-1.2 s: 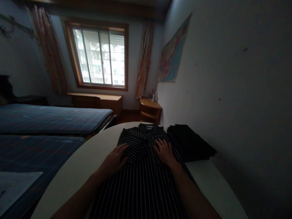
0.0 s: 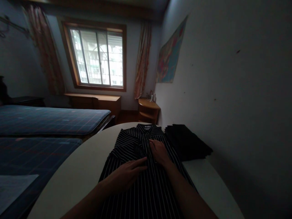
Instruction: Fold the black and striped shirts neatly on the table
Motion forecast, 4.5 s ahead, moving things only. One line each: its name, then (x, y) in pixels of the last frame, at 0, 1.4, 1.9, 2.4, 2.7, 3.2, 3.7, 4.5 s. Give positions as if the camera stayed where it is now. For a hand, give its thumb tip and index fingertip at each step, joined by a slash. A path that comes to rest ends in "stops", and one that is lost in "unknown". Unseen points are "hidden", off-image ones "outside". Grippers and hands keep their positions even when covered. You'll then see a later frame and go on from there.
black shirt with white stripes: (138, 170) (138, 170) (137, 169) (136, 170) (136, 168) (138, 164) (139, 163) (145, 164)
left hand: (135, 173)/(148, 167) (111, 155)/(116, 148) (112, 151)/(113, 150) (111, 154)/(115, 151) (111, 154)/(115, 148) (112, 155)/(113, 147) (113, 152)/(115, 149) (127, 154)/(129, 150)
right hand: (150, 143)/(148, 141) (155, 147)/(149, 147) (149, 151)/(148, 148) (150, 150)/(147, 149) (137, 146)/(136, 140) (117, 143)/(118, 138) (117, 136)/(121, 134) (129, 135)/(129, 136)

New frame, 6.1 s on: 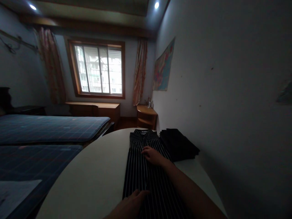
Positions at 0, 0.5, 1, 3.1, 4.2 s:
black shirt with white stripes: (146, 173) (147, 175) (147, 176) (138, 172) (137, 166)
right hand: (145, 156)/(140, 154) (150, 162)/(143, 161) (150, 170)/(146, 157) outside (142, 147)/(143, 148)

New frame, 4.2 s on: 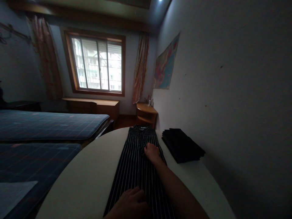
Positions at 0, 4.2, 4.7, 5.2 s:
black shirt with white stripes: (141, 167) hidden (144, 173) (142, 171)

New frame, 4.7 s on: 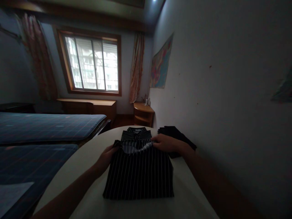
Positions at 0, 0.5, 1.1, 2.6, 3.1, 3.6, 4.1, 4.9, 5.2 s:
black shirt with white stripes: (138, 167) (137, 167) (137, 166) (137, 187) (136, 187) (136, 186) (136, 184) (135, 165) (135, 173)
left hand: (121, 146)/(123, 147) (124, 152)/(122, 146) (121, 152)/(117, 143) outside (123, 194)/(125, 178) (120, 200)/(120, 191) (118, 182)/(120, 182) (126, 136)/(128, 134) (120, 141)/(117, 138)
right hand: (154, 145)/(155, 149) (147, 160)/(146, 151) (153, 143)/(152, 142) outside (145, 194)/(146, 176) (148, 200)/(148, 184) (151, 177)/(148, 178) (142, 136)/(142, 136) (142, 144)/(140, 138)

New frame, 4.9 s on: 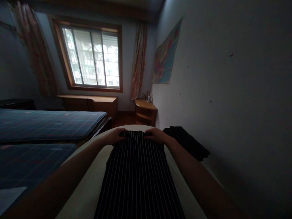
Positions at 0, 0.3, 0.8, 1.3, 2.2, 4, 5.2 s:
black shirt with white stripes: (137, 173) (137, 180) (137, 183) (137, 183) (137, 189) (138, 198) (139, 185)
left hand: (126, 139)/(128, 135) (119, 143)/(117, 139) (117, 153)/(116, 144) (115, 150)/(116, 142) (124, 184)/(127, 167) unknown
right hand: (145, 139)/(145, 138) (144, 146)/(142, 140) (154, 147)/(157, 141) (158, 148)/(155, 145) (142, 202)/(139, 180) outside (150, 157)/(151, 155)

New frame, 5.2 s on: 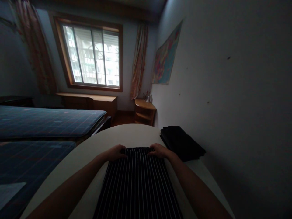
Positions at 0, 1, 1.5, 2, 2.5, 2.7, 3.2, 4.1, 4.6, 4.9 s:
black shirt with white stripes: (138, 181) (140, 208) (139, 218) (137, 215) (136, 174) (137, 175) (139, 174) (138, 182) stops
left hand: (126, 156)/(126, 155) (117, 184)/(122, 177) outside outside (126, 188)/(128, 181) (135, 176)/(136, 168) (122, 168)/(122, 157) (133, 194)/(141, 179) (141, 197)/(145, 196) (140, 204)/(148, 199)
right hand: (149, 155)/(149, 153) (164, 171)/(162, 166) outside outside (149, 187)/(148, 180) (149, 159)/(148, 155) (154, 165)/(155, 154) (152, 178)/(152, 177) (168, 164)/(163, 162) (169, 162)/(165, 163)

